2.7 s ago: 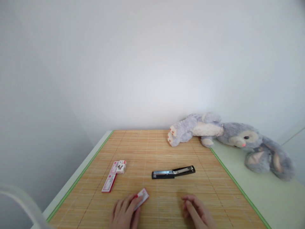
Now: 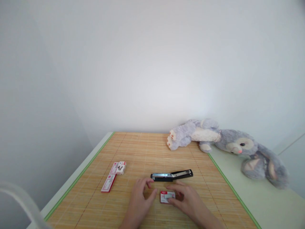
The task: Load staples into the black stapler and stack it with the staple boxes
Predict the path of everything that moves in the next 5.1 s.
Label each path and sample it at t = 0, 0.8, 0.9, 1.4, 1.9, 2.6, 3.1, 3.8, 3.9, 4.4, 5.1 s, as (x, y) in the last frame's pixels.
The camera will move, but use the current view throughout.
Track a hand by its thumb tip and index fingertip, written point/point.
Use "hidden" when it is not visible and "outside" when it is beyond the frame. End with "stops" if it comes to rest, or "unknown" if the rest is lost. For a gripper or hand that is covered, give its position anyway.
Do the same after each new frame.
black stapler: (172, 176) (173, 181) (172, 181) (171, 181) (169, 179) (168, 178) (174, 182) (168, 181) stops
red and white staple box with sliding tray: (168, 197) (167, 197) (167, 197) (167, 197) (167, 197) (167, 197) (158, 188) (162, 185) stops
staple box with pink-bordered label: (108, 183) (108, 183) (108, 183) (108, 183) (108, 183) (108, 183) (108, 183) (109, 182) (110, 182) (158, 183) (163, 183)
left hand: (155, 191)/(155, 181) (158, 188)/(158, 180) (158, 188)/(158, 179) (158, 188)/(158, 179) (158, 187)/(158, 179) (152, 188)/(158, 180) (157, 199)/(164, 177) (112, 181)/(107, 174) (113, 184)/(108, 178) (158, 184)/(152, 176) (150, 182)/(151, 166)
right hand: (171, 200)/(168, 193) (165, 182)/(164, 182) (166, 182)/(165, 180) (172, 185)/(168, 178) (180, 175)/(181, 173) (164, 178)/(168, 175) (171, 173)/(173, 178) (175, 172)/(171, 173) stops

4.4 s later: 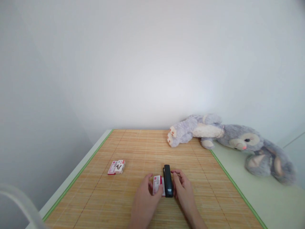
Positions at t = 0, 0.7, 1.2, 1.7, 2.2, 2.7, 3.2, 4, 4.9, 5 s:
black stapler: (168, 181) (168, 181) (168, 181) (168, 181) (168, 181) (170, 180) (167, 180) (170, 181) (210, 180) (210, 180)
staple box with pink-bordered label: (112, 167) (112, 167) (109, 168) (157, 182) (162, 183) (163, 184) (160, 183) (162, 180) (204, 184) (204, 184)
small white box with black picture: (120, 166) (120, 166) (120, 166) (120, 166) (120, 166) (121, 166) (156, 169) (161, 170) (198, 169) (197, 169)
left hand: (158, 184)/(152, 175) (149, 183)/(150, 166) (110, 174)/(111, 161) (156, 193)/(162, 174) (158, 200)/(157, 171) (120, 162)/(119, 161) (154, 164)/(156, 164) (163, 177)/(159, 168) (197, 193)/(195, 169) (198, 193)/(195, 169)
right hand: (174, 173)/(171, 172) (174, 173)/(171, 172) (173, 173)/(171, 171) (174, 172)/(170, 172) (174, 173)/(170, 171) (171, 193)/(177, 172) (162, 197)/(166, 170) (168, 196)/(169, 171) (206, 197)/(206, 172) (206, 197)/(206, 172)

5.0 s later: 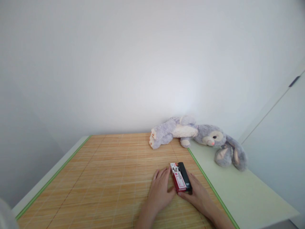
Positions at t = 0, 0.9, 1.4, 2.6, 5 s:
left hand: (173, 190)/(172, 168) (131, 190)/(129, 173) (133, 193)/(132, 175) (134, 192)/(133, 174) (130, 190)/(131, 174)
right hand: (181, 193)/(181, 170) (147, 195)/(148, 176) (144, 190)/(146, 173) (142, 190)/(146, 172) (140, 206)/(140, 184)

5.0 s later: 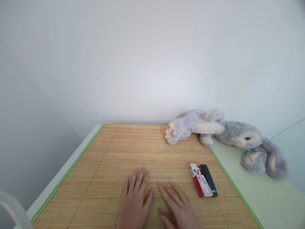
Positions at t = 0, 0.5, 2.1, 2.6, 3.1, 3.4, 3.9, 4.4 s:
black stapler: (209, 180) (209, 180) (176, 176) (174, 178) (177, 179) (177, 179) (178, 182) (165, 186)
red and white staple box with sliding tray: hidden hidden hidden hidden (147, 189) (147, 189) (151, 185) (160, 212)
staple box with pink-bordered label: hidden hidden hidden hidden (132, 176) (130, 167) stops
staple box with pink-bordered label: (203, 186) (203, 186) (167, 177) (147, 186) (125, 180) (123, 183) (120, 187) (120, 187)
small white box with black picture: (195, 170) (195, 170) (168, 167) (153, 170) (153, 170) (153, 170) (155, 168) (157, 164)
left hand: (149, 189)/(149, 172) (154, 191)/(152, 172) (170, 177)/(164, 163) (150, 188)/(145, 169) (129, 182)/(128, 167) (125, 200)/(130, 184) (153, 186)/(153, 174) (160, 215)/(158, 188)
right hand: (163, 210)/(161, 185) (165, 191)/(166, 173) (175, 175)/(178, 164) (173, 174)/(175, 162) (176, 176)/(178, 165) (176, 176)/(178, 165) (177, 180)/(176, 167) (160, 184)/(162, 179)

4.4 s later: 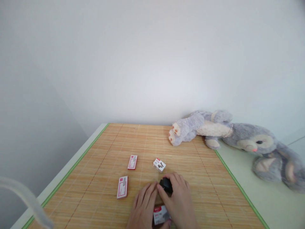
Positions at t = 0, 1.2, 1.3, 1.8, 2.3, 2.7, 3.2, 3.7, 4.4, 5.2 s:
black stapler: (167, 188) (174, 179) stops
red and white staple box with sliding tray: (162, 215) (167, 207) (166, 206) (166, 201) (157, 201) (157, 200) (157, 201) (156, 202) (167, 200) (162, 201)
silver strip of staples: hidden (163, 180) (163, 180) (163, 180) (160, 181) (161, 182) (158, 200) (157, 201) (158, 201) hidden
left hand: (161, 219)/(160, 189) (161, 217)/(162, 202) (162, 215)/(163, 201) (152, 212)/(152, 185) (153, 209)/(152, 184) (151, 209)/(152, 184) (153, 210)/(152, 198) (154, 209)/(152, 199) (152, 209)/(154, 197) (167, 208)/(160, 182)

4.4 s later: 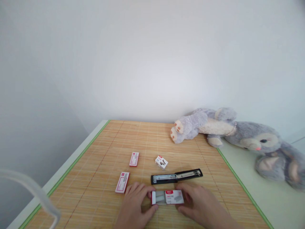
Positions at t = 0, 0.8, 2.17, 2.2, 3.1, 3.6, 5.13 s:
black stapler: (176, 177) (177, 177) (181, 168) (182, 167) (158, 170) (162, 173) (121, 172)
red and white staple box with sliding tray: (170, 197) (165, 198) (139, 176) (139, 176) (141, 179) (144, 176) (112, 173)
staple box with pink-bordered label: (134, 159) (134, 159) (134, 159) (134, 159) (137, 163) (138, 159) (112, 158)
staple box with pink-bordered label: (122, 183) (122, 183) (132, 173) (133, 173) (136, 177) hidden (106, 176)
small white box with black picture: (162, 162) (162, 162) (162, 162) (162, 162) (145, 161) (145, 160) (118, 159)
left hand: (155, 206)/(157, 194) (170, 205)/(163, 180) (141, 174)/(137, 158) (141, 174)/(137, 158) (141, 178)/(139, 166) (146, 176)/(147, 160) (115, 171)/(117, 161)
right hand: (183, 206)/(177, 195) (200, 180)/(196, 172) (179, 167)/(180, 165) (179, 167)/(180, 163) (152, 172)/(149, 162) (159, 175)/(162, 174) (120, 192)/(123, 174)

